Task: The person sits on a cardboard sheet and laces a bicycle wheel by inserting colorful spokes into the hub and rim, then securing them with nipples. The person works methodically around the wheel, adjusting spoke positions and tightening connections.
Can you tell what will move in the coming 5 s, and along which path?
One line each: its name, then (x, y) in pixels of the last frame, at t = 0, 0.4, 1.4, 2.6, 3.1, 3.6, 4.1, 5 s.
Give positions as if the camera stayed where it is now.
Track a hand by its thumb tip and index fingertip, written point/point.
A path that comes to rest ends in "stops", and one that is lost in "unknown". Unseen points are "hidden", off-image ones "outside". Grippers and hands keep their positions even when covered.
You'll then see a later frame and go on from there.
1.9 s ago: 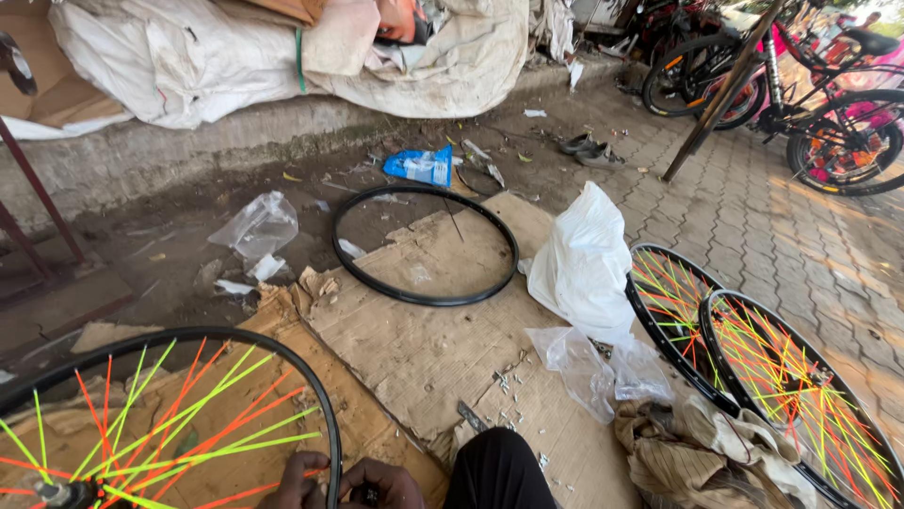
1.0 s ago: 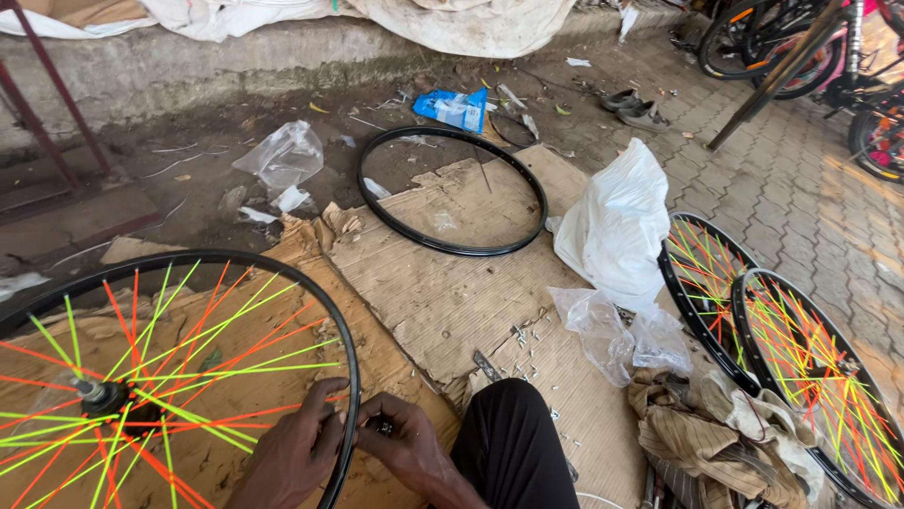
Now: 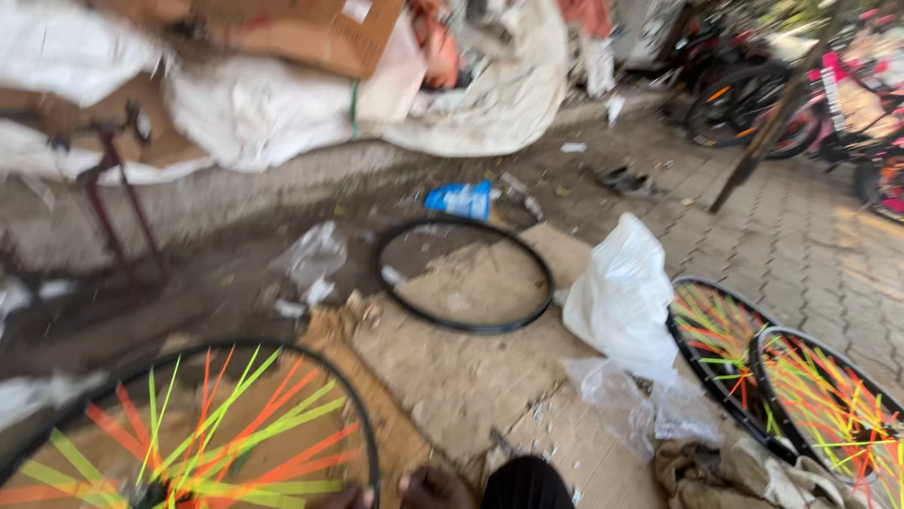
bicycle wheel with orange and yellow spokes: (182, 504) outside outside outside outside outside outside outside

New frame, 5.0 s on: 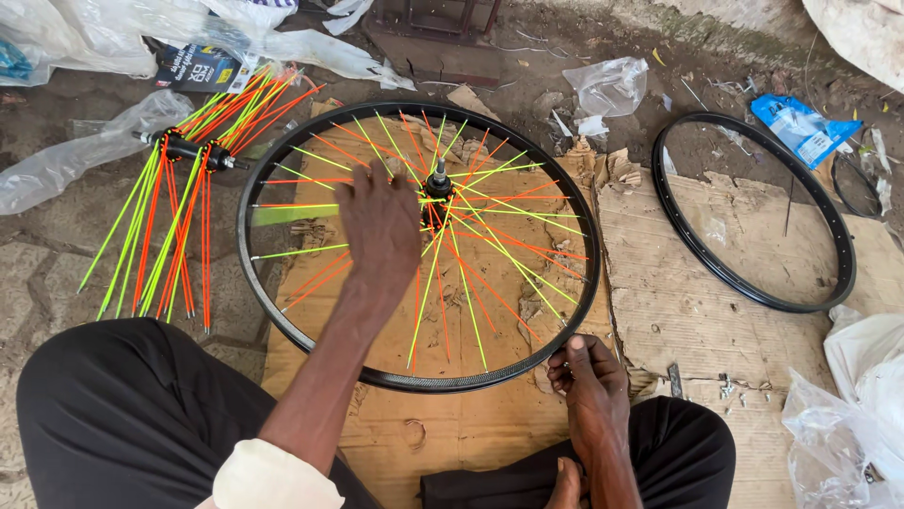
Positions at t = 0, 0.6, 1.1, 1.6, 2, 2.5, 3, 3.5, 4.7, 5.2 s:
left hand: (412, 198)/(402, 199) (450, 219)/(437, 227) (485, 261)/(477, 246) (509, 268)/(487, 251) (565, 319)/(573, 308) (571, 309)/(568, 311) (568, 300)/(565, 288) (573, 306)/(564, 292) (576, 305)/(580, 272) (577, 306)/(580, 272)
right hand: (576, 339)/(560, 349) (564, 333)/(558, 347) (600, 299)/(589, 304) (598, 300)/(603, 295) (610, 302)/(608, 303) (610, 312)/(606, 303) (587, 326)/(594, 321) (586, 324)/(597, 321) (582, 325)/(587, 316) (582, 324)/(585, 316)

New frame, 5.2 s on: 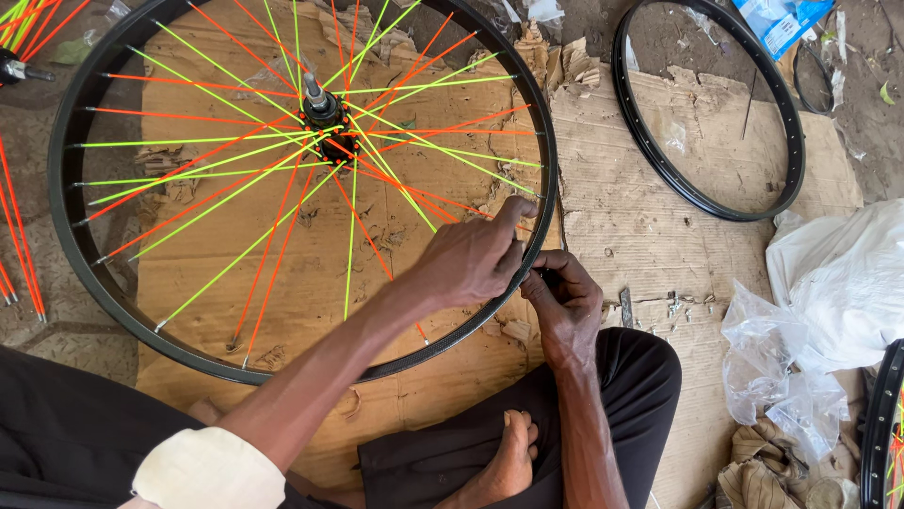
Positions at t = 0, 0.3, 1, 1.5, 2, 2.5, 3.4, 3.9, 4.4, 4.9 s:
left hand: (517, 251)/(523, 210) (514, 254)/(525, 211) (478, 255)/(494, 224) (508, 253)/(507, 234) (510, 255)/(515, 232) (510, 252)/(516, 230) (513, 261)/(519, 235) (509, 260)/(524, 223) (519, 260)/(530, 217) (517, 259)/(529, 218)
right hand: (522, 272)/(526, 262) (522, 272)/(527, 264) (565, 245)/(562, 232) (566, 269)/(555, 262) (534, 285)/(538, 273) (513, 288)/(524, 281) (518, 283)/(525, 273) (516, 284)/(524, 273) (518, 283)/(526, 274) (523, 281)/(528, 271)

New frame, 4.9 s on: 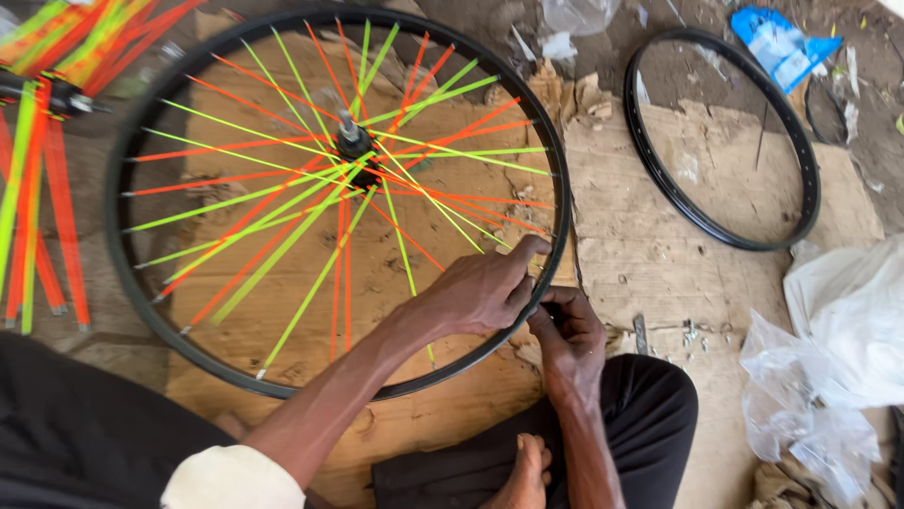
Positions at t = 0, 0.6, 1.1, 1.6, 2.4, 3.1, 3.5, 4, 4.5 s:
bicycle wheel with orange and yellow spokes: (345, 187) (343, 173) (338, 177) (336, 173) (332, 186) (335, 176) (334, 179) (335, 169) (330, 186)
left hand: (525, 286)/(536, 247) (287, 162)/(286, 126) (309, 150)/(304, 132) (335, 197)/(329, 186) (367, 267)/(359, 268) (365, 327)/(353, 323) (379, 329)/(361, 322) (459, 295)/(414, 275) (492, 288)/(486, 262)
right hand: (531, 307)/(535, 298) (551, 309)/(542, 305) (534, 314)/(531, 310) (493, 315)/(481, 331) (512, 306)/(499, 315) (521, 287)/(513, 296) (520, 287)/(513, 294) (523, 278)/(516, 286) (547, 266)/(537, 271)

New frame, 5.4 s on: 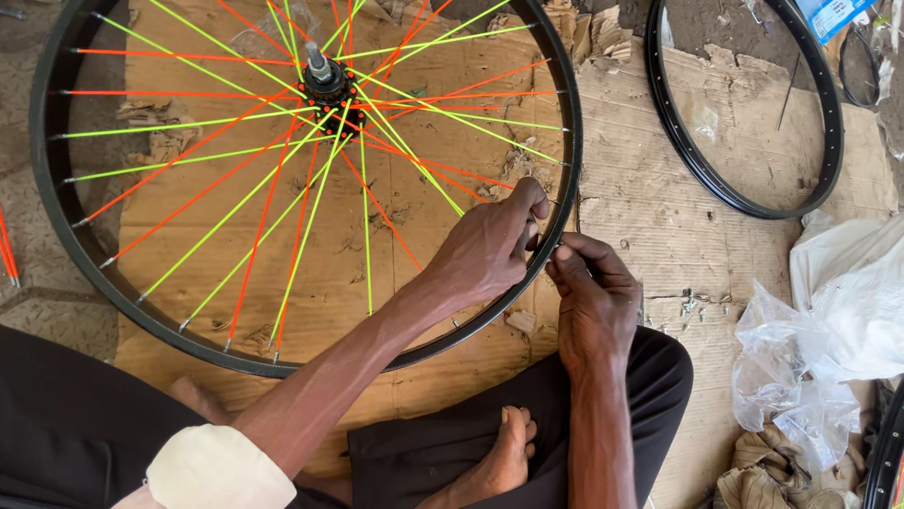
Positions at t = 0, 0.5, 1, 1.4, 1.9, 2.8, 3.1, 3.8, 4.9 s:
left hand: (526, 234)/(531, 211) (520, 231)/(526, 211) (536, 236)/(536, 200) (533, 228)/(537, 188) (539, 228)/(547, 184) (506, 216)/(500, 199) (513, 228)/(529, 208) (513, 231)/(532, 209) (521, 237)/(531, 214)
right hand: (566, 251)/(569, 237) (549, 253)/(560, 248) (542, 253)/(548, 240) (571, 267)/(571, 249) (580, 260)/(570, 253) (577, 253)/(562, 243) (570, 259)/(568, 249) (538, 264)/(550, 260) (538, 260)/(540, 249)

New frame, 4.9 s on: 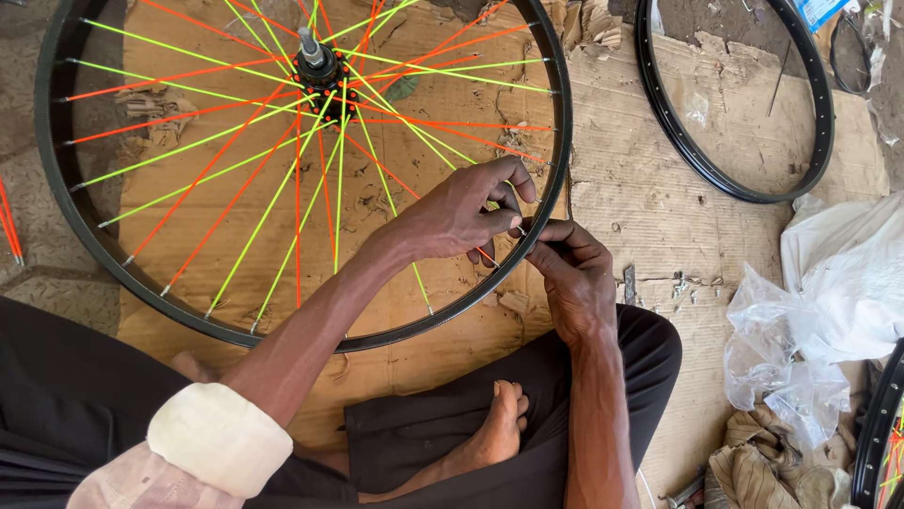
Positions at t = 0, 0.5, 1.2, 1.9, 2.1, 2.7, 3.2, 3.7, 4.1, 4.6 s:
bicycle wheel with orange and yellow spokes: (311, 116) (304, 115) (314, 116) (294, 88) (318, 102) (318, 112) (307, 103) (300, 97) (299, 100) (277, 84)
left hand: (512, 221)/(522, 198) (522, 224)/(533, 188) (523, 221)/(537, 181) (519, 222)/(539, 166) (522, 217)/(543, 158) (346, 160)/(308, 90) (367, 124)/(321, 57) (351, 86)/(335, 59) (329, 80)/(346, 90) (336, 82)/(355, 102)
right hand: (530, 244)/(533, 233) (526, 244)/(534, 231) (533, 244)/(541, 232) (521, 239)/(523, 222) (533, 243)/(536, 227) (711, 309)/(719, 302) (666, 318)/(671, 311) (650, 325)/(653, 316) (625, 324)/(626, 315) (636, 341)/(638, 329)

